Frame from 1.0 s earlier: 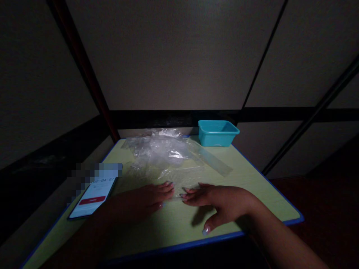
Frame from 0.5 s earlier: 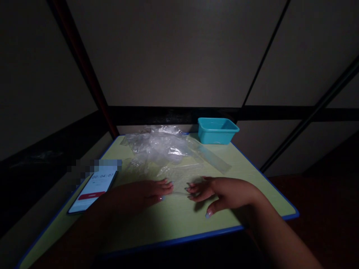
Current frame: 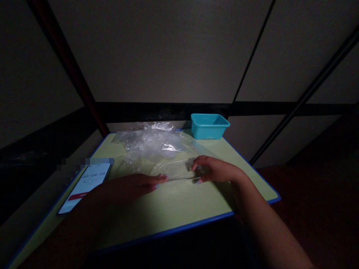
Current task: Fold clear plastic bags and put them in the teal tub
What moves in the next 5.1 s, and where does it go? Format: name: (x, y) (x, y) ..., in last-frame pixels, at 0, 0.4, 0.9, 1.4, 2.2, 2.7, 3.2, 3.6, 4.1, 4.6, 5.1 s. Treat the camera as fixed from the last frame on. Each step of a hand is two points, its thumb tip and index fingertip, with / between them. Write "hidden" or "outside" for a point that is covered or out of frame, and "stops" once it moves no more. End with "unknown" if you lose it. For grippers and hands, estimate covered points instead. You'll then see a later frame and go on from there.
clear plastic bag: (174, 170) (176, 169) (176, 170) (175, 170) (176, 177) (176, 178) (177, 180) (176, 179) stops
left hand: (158, 188)/(166, 180) (158, 178)/(163, 173) (162, 172)/(162, 171) (163, 175)/(159, 178) (166, 177)/(161, 186) unknown
right hand: (200, 184)/(192, 172) (199, 171)/(198, 174) (195, 167)/(195, 170) (193, 165)/(194, 168) (198, 176)/(197, 174) (196, 168)/(196, 169) (198, 169)/(196, 170) (197, 168)/(196, 170) (195, 166)/(196, 168) stops

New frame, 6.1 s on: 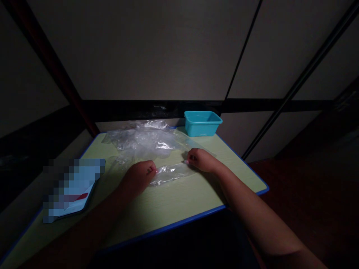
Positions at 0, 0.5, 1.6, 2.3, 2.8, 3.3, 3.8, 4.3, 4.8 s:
right hand: (187, 162)/(189, 163) (187, 162)/(188, 162) (188, 162)/(188, 161) (194, 158)/(191, 158) (195, 158)/(192, 158) (188, 160)/(189, 159) (191, 160)/(190, 160) (182, 162)/(179, 159) (177, 178)/(175, 159)

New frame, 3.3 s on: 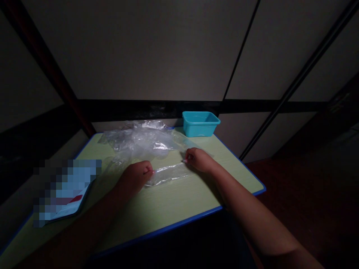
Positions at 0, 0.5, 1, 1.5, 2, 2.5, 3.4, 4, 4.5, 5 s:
clear plastic bag: (168, 174) (168, 174) (166, 174) (163, 174) (161, 174) (158, 176) (155, 173) (154, 174) stops
left hand: (153, 172)/(151, 176) (154, 172)/(151, 175) (153, 171)/(151, 175) (152, 171)/(151, 174) (149, 165)/(145, 171) (146, 163)/(139, 170) (134, 187)/(129, 187) (122, 193)/(121, 191) (116, 189)/(120, 188) unknown
right hand: (186, 161)/(186, 160) (189, 161)/(188, 161) (179, 163)/(177, 160) (174, 179)/(172, 159) (173, 182)/(173, 160) (174, 179)/(172, 160) (174, 171)/(172, 156) (173, 172)/(171, 156) unknown

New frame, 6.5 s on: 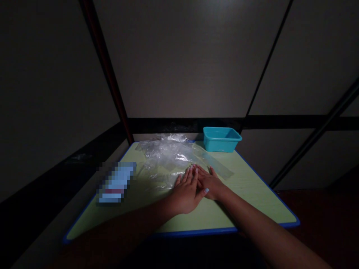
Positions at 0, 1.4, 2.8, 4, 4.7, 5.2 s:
clear plastic bag: (172, 180) (180, 179) (173, 182) stops
left hand: (208, 189)/(197, 171) (174, 170)/(171, 174) (172, 177)/(164, 177) (173, 185)/(168, 178) (172, 183)/(166, 177) (166, 175)/(159, 174)
right hand: (195, 182)/(189, 169) (198, 166)/(196, 153) (182, 182)/(181, 166) (179, 180)/(178, 166) unknown

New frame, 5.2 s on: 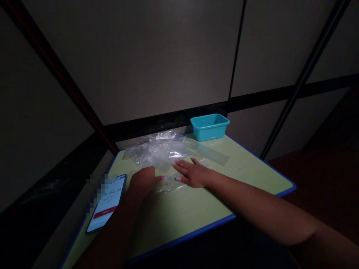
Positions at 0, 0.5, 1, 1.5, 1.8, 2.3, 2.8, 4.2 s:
clear plastic bag: (171, 182) (171, 180) (172, 180) (177, 177) (176, 178) (177, 180) (176, 178) (179, 174)
left hand: (163, 177)/(154, 178) (175, 177)/(166, 174) (174, 173)/(168, 159) (186, 190)/(179, 171) (182, 185)/(175, 168) (181, 185)/(176, 172) (178, 183)/(172, 170) (176, 178)/(171, 165)

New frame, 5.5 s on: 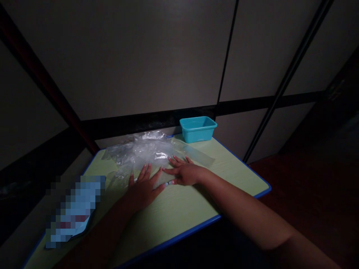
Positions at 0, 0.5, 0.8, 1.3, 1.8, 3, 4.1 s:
clear plastic bag: (164, 178) (168, 176) (167, 177) (170, 176) (171, 175) (150, 182) (155, 176)
right hand: (170, 185)/(163, 169) (183, 177)/(176, 163) (175, 182)/(169, 166) (193, 176)/(180, 164) (195, 169)/(186, 155) unknown

